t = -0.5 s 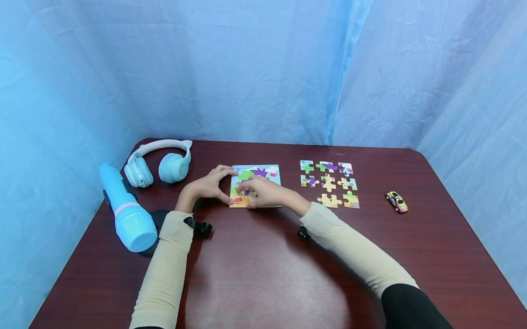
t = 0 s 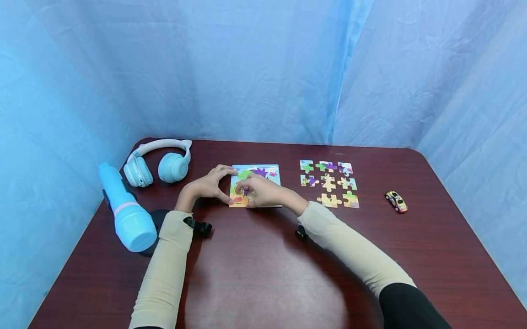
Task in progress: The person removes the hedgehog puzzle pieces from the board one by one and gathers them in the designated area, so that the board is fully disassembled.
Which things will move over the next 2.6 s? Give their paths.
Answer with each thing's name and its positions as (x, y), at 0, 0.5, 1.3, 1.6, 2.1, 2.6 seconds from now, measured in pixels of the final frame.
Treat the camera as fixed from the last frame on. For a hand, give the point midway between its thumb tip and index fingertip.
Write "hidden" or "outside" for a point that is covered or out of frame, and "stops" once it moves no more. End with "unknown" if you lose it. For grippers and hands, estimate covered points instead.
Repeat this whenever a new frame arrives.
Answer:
orange and green corner puzzle piece: (238, 197) (239, 196) (239, 196) (240, 196) (243, 195) (264, 194)
right hand: (247, 200) (246, 197) (247, 197) (248, 197) (252, 197) (273, 195)

